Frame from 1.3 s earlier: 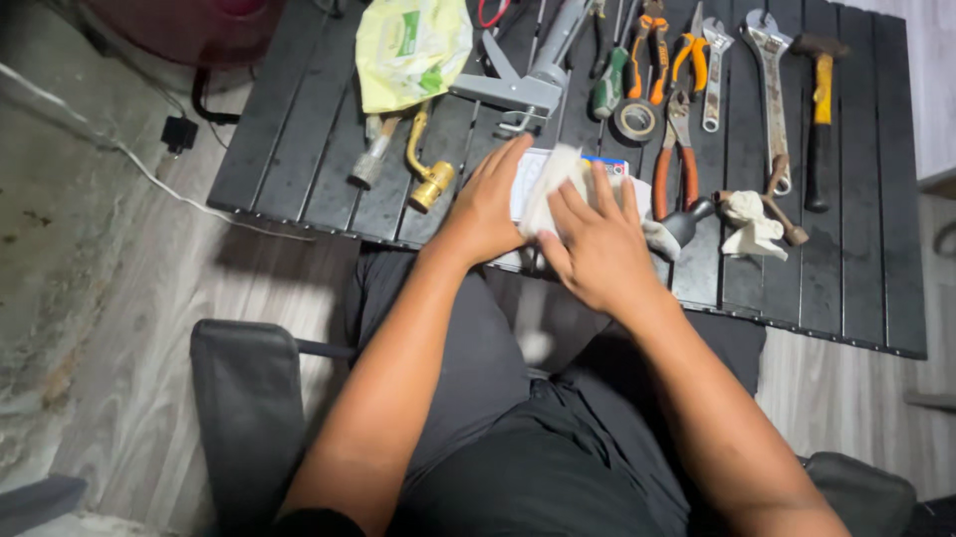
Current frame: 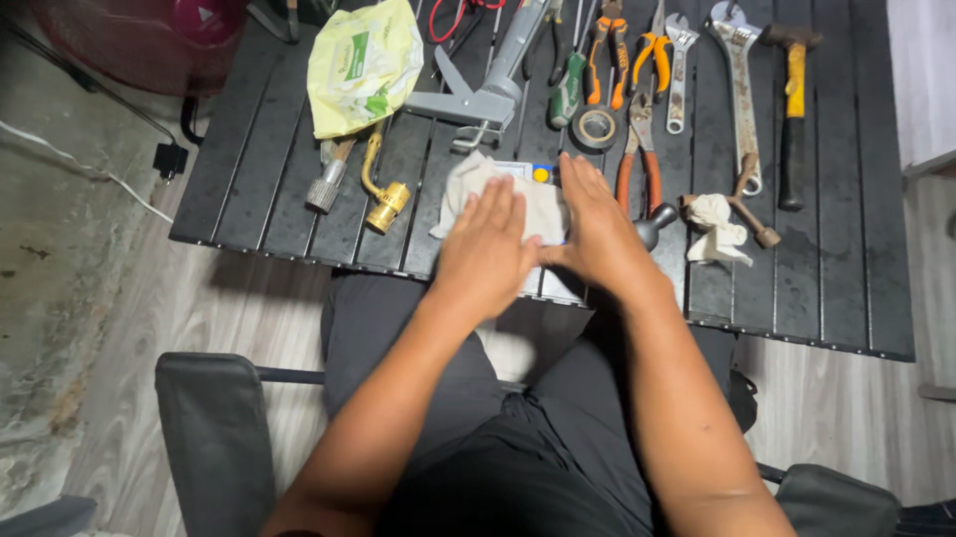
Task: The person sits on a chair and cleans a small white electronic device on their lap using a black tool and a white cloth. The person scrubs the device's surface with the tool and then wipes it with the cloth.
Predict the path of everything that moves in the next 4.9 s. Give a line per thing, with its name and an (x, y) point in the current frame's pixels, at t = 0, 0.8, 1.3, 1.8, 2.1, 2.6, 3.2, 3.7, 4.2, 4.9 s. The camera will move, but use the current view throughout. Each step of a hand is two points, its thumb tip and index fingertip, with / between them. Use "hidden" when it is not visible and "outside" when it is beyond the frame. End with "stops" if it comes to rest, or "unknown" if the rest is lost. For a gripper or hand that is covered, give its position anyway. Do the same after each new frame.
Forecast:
white cleaning cloth: (490, 194) (504, 171) (502, 182) (507, 182) (509, 207) (510, 218) (507, 225) (525, 233) (718, 182) (596, 187)
left hand: (536, 238)/(518, 192) (538, 207)/(529, 149) (527, 207)/(510, 147) (527, 209)/(510, 151) (545, 263)/(538, 202) (550, 277)/(542, 213) (531, 276)/(540, 237) (537, 256)/(551, 224) (560, 256)/(536, 149) (533, 256)/(522, 164)
right hand: (535, 260)/(565, 152) (538, 264)/(574, 145) (537, 264)/(575, 143) (539, 262)/(575, 145) (546, 246)/(580, 142) (545, 246)/(581, 144) (550, 241)/(575, 146) (580, 224)/(567, 217) (722, 172)/(726, 151) (562, 214)/(567, 174)

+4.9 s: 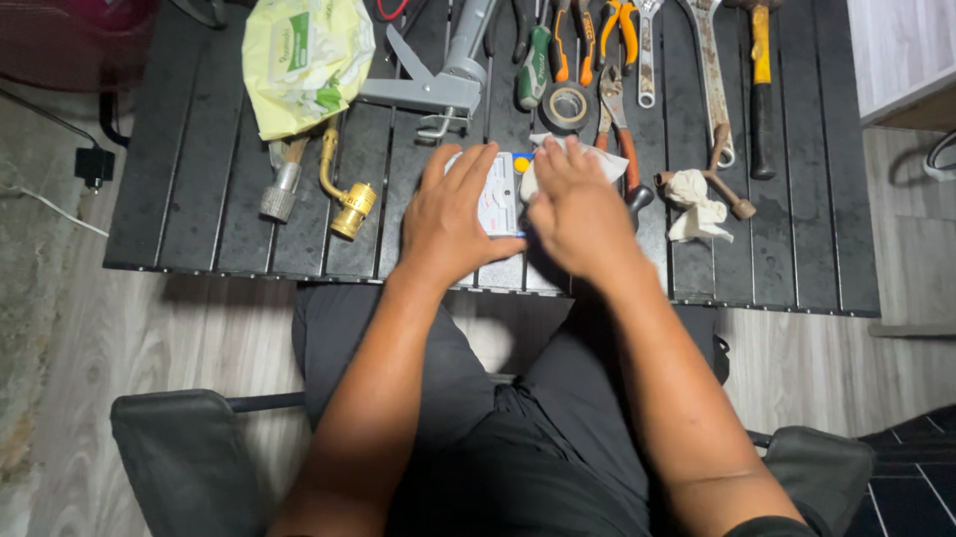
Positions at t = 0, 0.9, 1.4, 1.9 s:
white cleaning cloth: (571, 167) (561, 194) (555, 211) (554, 208)
right hand: (537, 198)/(538, 154) (544, 234)/(549, 181) (516, 278)/(530, 216) (505, 252)/(528, 190)

